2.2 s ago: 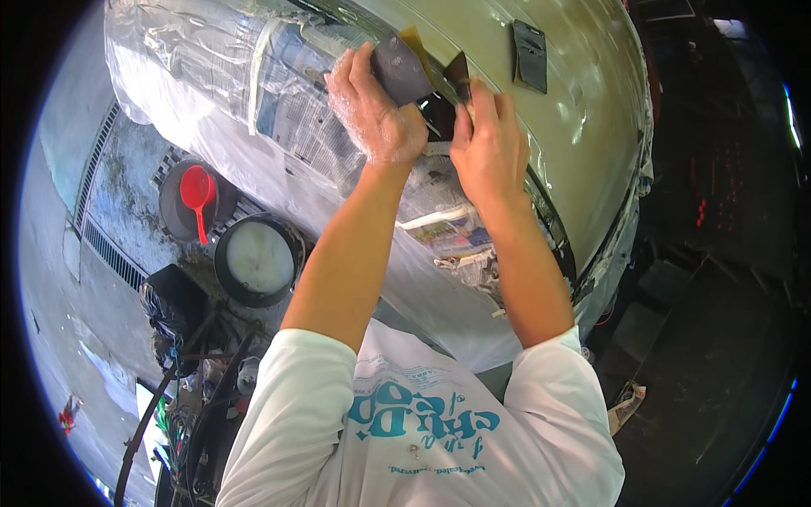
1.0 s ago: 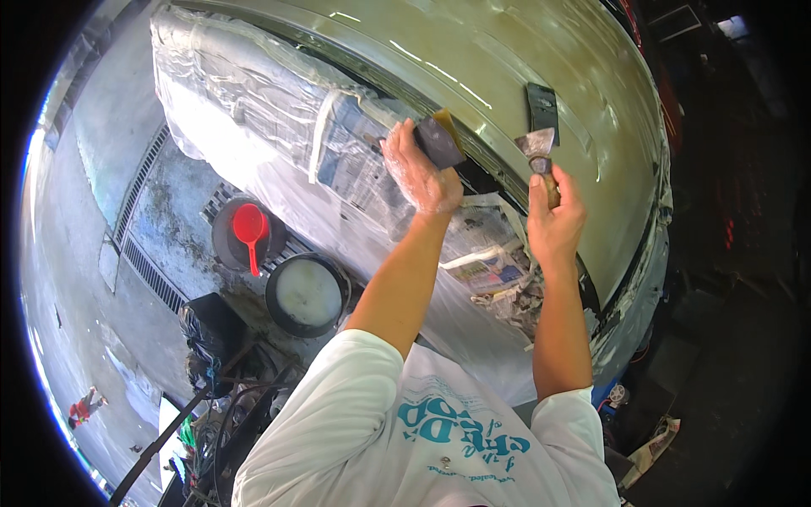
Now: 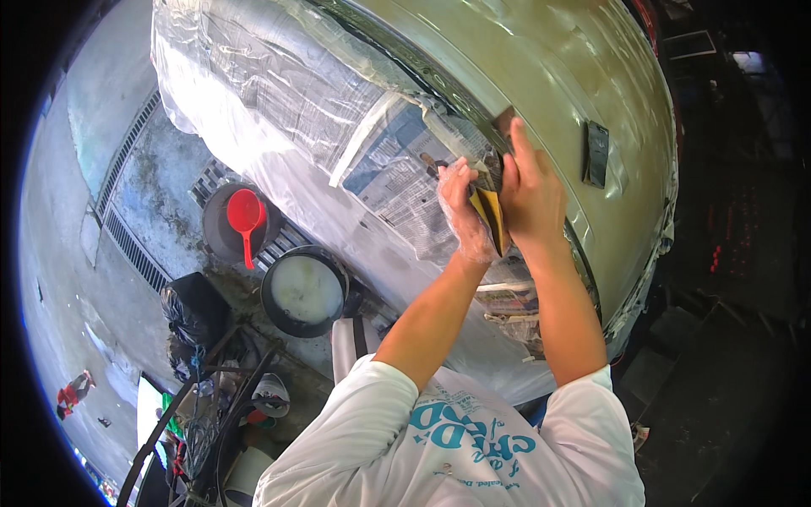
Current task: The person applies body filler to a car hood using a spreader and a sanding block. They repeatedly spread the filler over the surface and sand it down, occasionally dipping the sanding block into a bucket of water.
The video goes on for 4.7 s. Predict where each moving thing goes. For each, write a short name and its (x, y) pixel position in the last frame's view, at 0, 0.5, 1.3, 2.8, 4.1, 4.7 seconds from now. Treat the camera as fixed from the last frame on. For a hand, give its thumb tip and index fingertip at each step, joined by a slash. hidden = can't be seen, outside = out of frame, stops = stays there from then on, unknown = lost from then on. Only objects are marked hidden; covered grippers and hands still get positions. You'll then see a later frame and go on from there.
folded dark and yellow sandpaper: (488, 218) (494, 213) (451, 275) (280, 313) hidden (412, 261)
metal putty knife with wooden handle: (506, 133) (499, 60) (542, 349) (446, 376) hidden (519, 402)
left hand: (498, 198)/(466, 170) (496, 195)/(462, 166) (483, 291)/(475, 278) (286, 325)/(274, 322) (778, 221)/(759, 205) (414, 276)/(401, 276)
right hand: (504, 155)/(514, 114) (495, 86)/(511, 46) (534, 366)/(540, 342) (443, 381)/(449, 378) (459, 374)/(460, 374) (508, 414)/(517, 399)

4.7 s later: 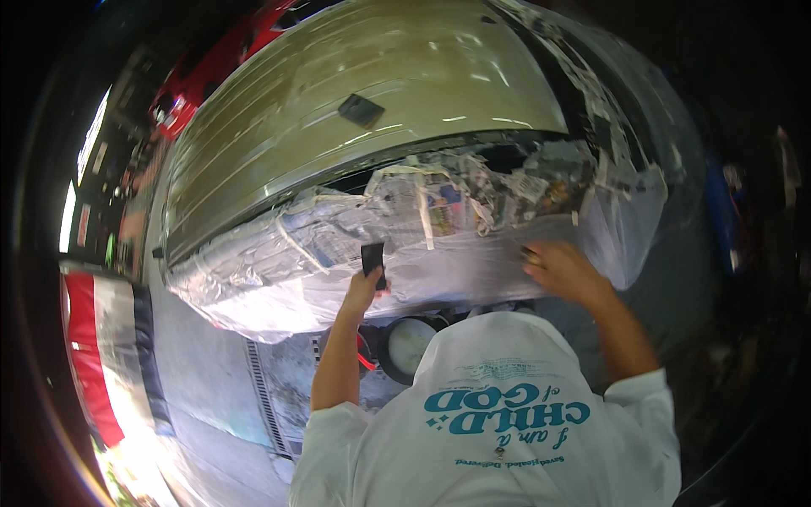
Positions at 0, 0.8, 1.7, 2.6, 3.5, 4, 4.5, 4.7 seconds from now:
folded dark and yellow sandpaper: (373, 262) hidden (334, 178) (350, 170) (339, 172) (339, 176) (332, 173) (341, 176)
metal putty knife with wooden handle: (528, 253) hidden (514, 241) (483, 132) (480, 132) (481, 135) (469, 133) (483, 135)
left hand: (380, 267)/(384, 275) (385, 361)/(388, 365) (344, 175)/(341, 170) (354, 158)/(343, 151) (352, 158)/(355, 169) (352, 158)/(350, 171) (350, 162)/(340, 160) (354, 158)/(340, 160)
right hand: (529, 271)/(528, 253) (362, 409)/(346, 396) (515, 251)/(515, 243) (486, 141)/(484, 124) (489, 143)/(478, 125) (489, 143)/(478, 126) (476, 143)/(467, 126) (490, 145)/(480, 128)

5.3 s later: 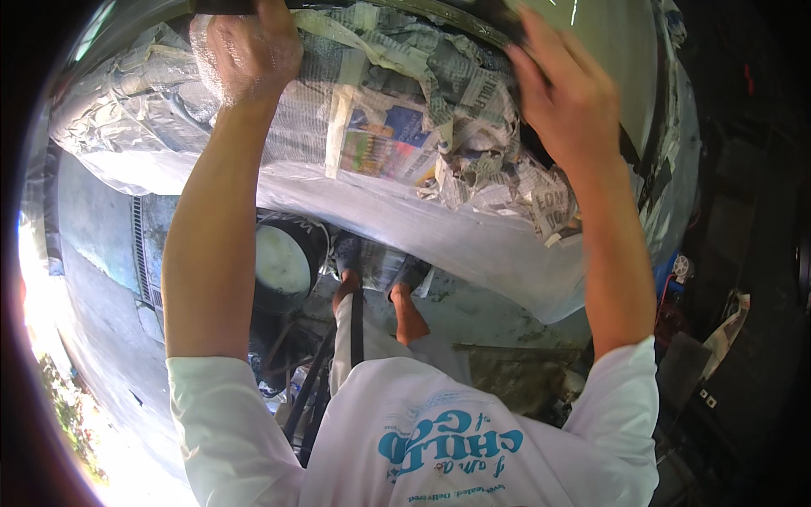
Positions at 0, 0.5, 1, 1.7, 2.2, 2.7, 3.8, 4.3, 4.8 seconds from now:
folded dark and yellow sandpaper: (223, 6) hidden hidden hidden hidden hidden hidden outside outside
metal putty knife with wooden handle: (511, 24) (546, 55) (526, 31) (544, 49) (508, 21) (505, 19) (481, 10) (597, 29) (517, 66)
right hand: (516, 53)/(519, 9) (544, 73)/(562, 37) (533, 61)/(543, 22) (541, 67)/(555, 32) (513, 58)/(527, 19) (505, 55)/(518, 16) (478, 32)/outside (599, 62)/(598, 40) (504, 81)/(521, 57)

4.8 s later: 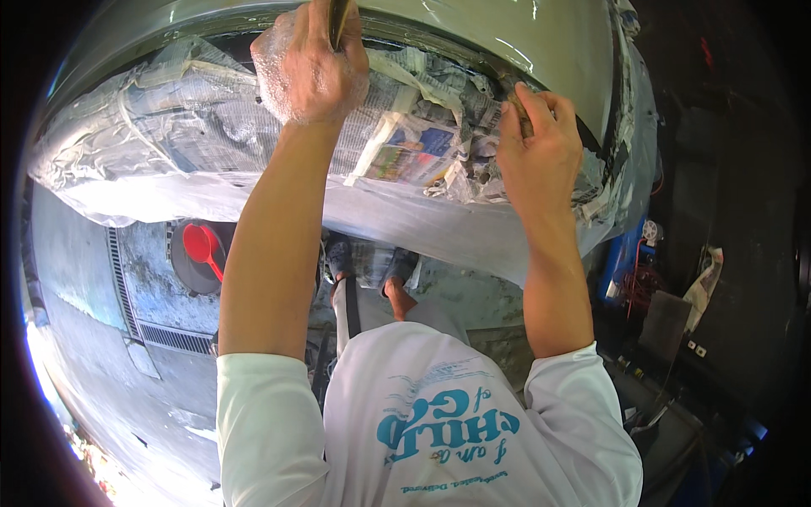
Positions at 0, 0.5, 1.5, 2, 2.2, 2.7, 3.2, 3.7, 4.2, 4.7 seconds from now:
folded dark and yellow sandpaper: (340, 20) (358, 15) (384, 18) (380, 23) (376, 13) (378, 9) (373, 14) hidden hidden hidden
metal putty knife with wooden handle: (516, 96) (500, 82) (526, 66) (522, 78) (520, 58) (535, 92) (528, 73) (549, 86) (528, 78) (529, 75)
left hand: (349, 8)/(339, 17) (364, 23)/(349, 7) (369, 28)/outside (364, 39)/outside (365, 25)/outside (369, 35)/outside (365, 22)/outside (353, 23)/outside outside/(318, 10) outside
right hand: (507, 108)/(518, 89) (494, 99)/(507, 87) (541, 57)/(547, 63) (518, 75)/(524, 73) (525, 47)/(531, 45) (530, 98)/(535, 82) (534, 82)/(540, 73) (547, 101)/(554, 84) (527, 94)/(533, 61) (525, 91)/(531, 62)

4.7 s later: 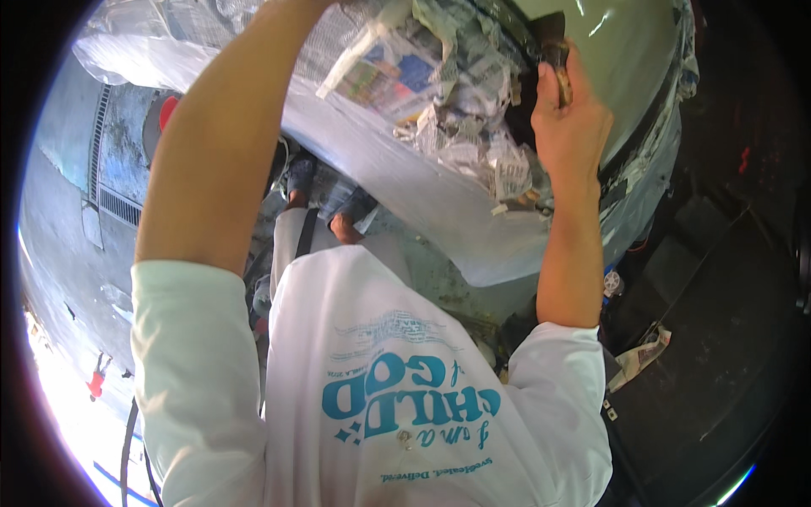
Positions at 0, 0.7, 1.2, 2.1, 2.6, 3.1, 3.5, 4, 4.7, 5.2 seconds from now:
metal putty knife with wooden handle: (554, 55) (558, 52) (536, 23) (544, 51) (531, 43) (541, 41) outside (521, 17) (535, 31) (528, 24)
right hand: (542, 67)/(562, 44) (549, 71)/(566, 44) (526, 47)/(546, 20) (538, 71)/(553, 47) (524, 57)/(540, 18) (535, 54)/(548, 17) outside (512, 31)/outside (523, 47)/(542, 15) (518, 37)/(538, 5)

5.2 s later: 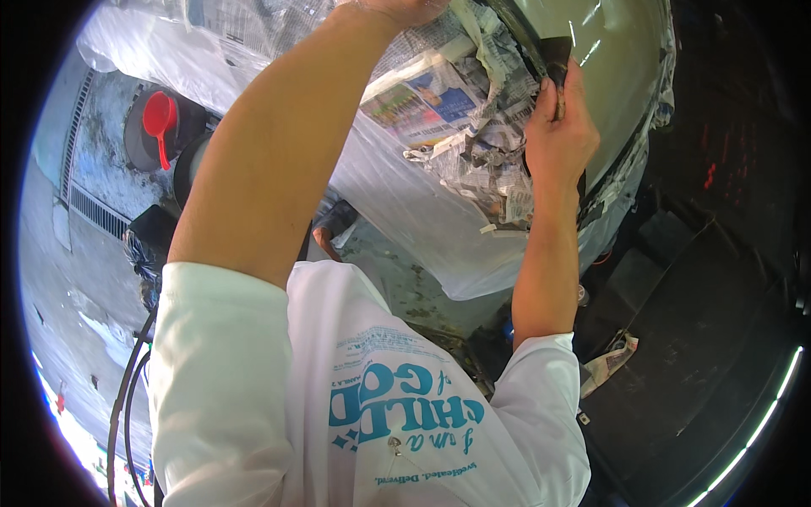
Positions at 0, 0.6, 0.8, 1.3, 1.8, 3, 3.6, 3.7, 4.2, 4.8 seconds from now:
metal putty knife with wooden handle: (556, 74) (553, 60) (555, 64) (561, 80) (547, 36) (550, 40) (541, 24) (528, 21) (523, 26) (569, 89)
right hand: (545, 83)/(568, 58) (544, 73)/(562, 48) (545, 75)/(562, 52) (551, 90)/(567, 77) (538, 53)/(558, 22) (528, 82)/(554, 38) (511, 70)/(534, 20) (509, 66)/(527, 15) (514, 73)/(527, 22) (554, 89)/(570, 86)

